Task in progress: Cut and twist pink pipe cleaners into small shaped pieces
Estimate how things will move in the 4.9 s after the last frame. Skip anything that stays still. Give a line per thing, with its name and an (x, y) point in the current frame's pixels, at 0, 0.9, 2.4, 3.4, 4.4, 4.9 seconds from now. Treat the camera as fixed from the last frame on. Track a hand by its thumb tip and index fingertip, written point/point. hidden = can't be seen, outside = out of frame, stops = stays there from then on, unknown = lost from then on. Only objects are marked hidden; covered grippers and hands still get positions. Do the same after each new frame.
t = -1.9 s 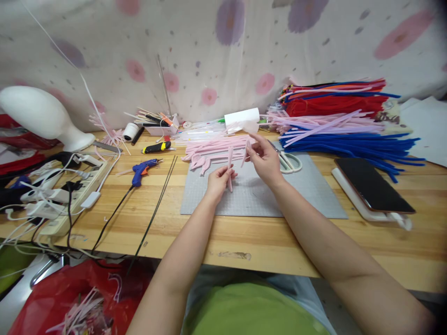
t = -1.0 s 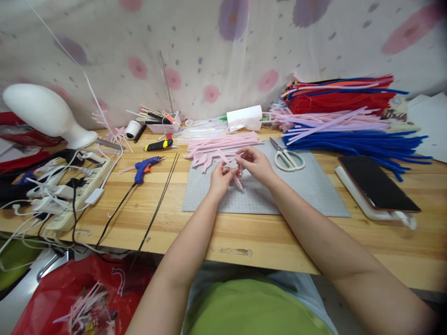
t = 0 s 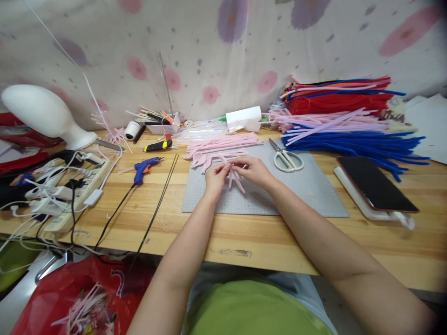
pink pipe cleaner bundle: (232, 172) (234, 176) (236, 170) (237, 163) (230, 168) (238, 167)
right hand: (232, 167)/(227, 165) (231, 165)/(227, 163) (237, 164)/(236, 162) (236, 158)/(239, 159) (232, 167)/(235, 169) (235, 161)/(235, 162)

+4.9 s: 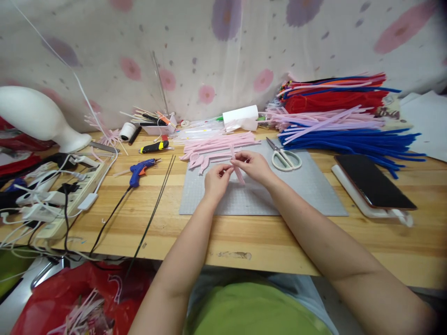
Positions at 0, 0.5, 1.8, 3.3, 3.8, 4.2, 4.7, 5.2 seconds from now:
left hand: (233, 169)/(234, 168) (233, 169)/(236, 169) (228, 164)/(230, 163) (240, 166)/(244, 170) stops
right hand: (233, 161)/(233, 163) (231, 162)/(235, 164) (228, 171)/(232, 161) (236, 162)/(236, 165) (237, 163)/(237, 165) (237, 163)/(238, 165) (238, 160)/(237, 162) (239, 155)/(238, 159)

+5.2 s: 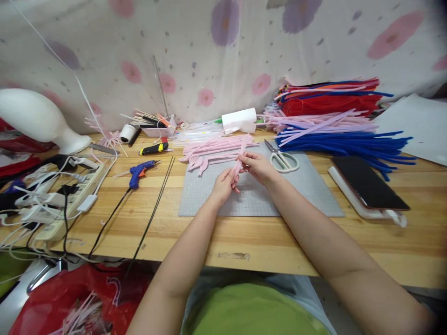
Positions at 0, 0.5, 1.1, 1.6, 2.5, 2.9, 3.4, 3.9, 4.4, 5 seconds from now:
pink pipe cleaner bundle: (238, 165) (236, 165) (235, 168) (229, 169) (229, 169) (229, 168) (235, 163) (236, 168) (235, 170) (237, 164)
left hand: (238, 168)/(242, 172) (240, 171)/(241, 173) (232, 168)/(235, 171) (228, 167)/(229, 168) (230, 166)/(229, 168) (231, 167)/(231, 171) (238, 169)/(240, 174) (235, 168)/(241, 173) (233, 169)/(239, 175) (238, 167)/(239, 174)
right hand: (238, 157)/(236, 161) (232, 160)/(233, 163) (232, 169)/(231, 158) (228, 174)/(229, 161) (229, 174)/(232, 163) (230, 169)/(230, 168) (236, 159)/(237, 161) (234, 163)/(236, 166) (234, 165)/(232, 165) (233, 160)/(237, 162)

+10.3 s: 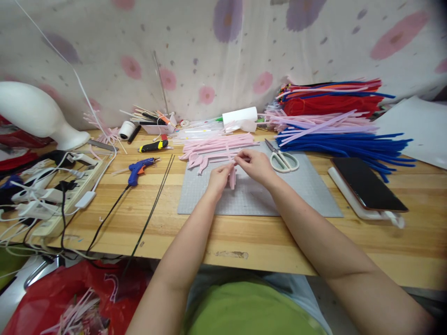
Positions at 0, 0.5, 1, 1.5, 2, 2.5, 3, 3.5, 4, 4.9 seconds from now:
left hand: (235, 163)/(238, 166) (235, 165)/(235, 167) (229, 161)/(226, 165) (226, 160)/(224, 162) (224, 158)/(223, 162) (216, 158)/(217, 149) (227, 167)/(228, 164) (232, 162)/(233, 163) (226, 160)/(230, 165) (237, 166)/(238, 175)
right hand: (236, 159)/(235, 162) (235, 162)/(236, 164) (230, 169)/(228, 169) (225, 172)/(228, 176) (224, 173)/(223, 177) (228, 174)/(229, 176) (235, 174)/(238, 177) (231, 175)/(232, 177) (225, 177)/(225, 181) (234, 163)/(235, 167)

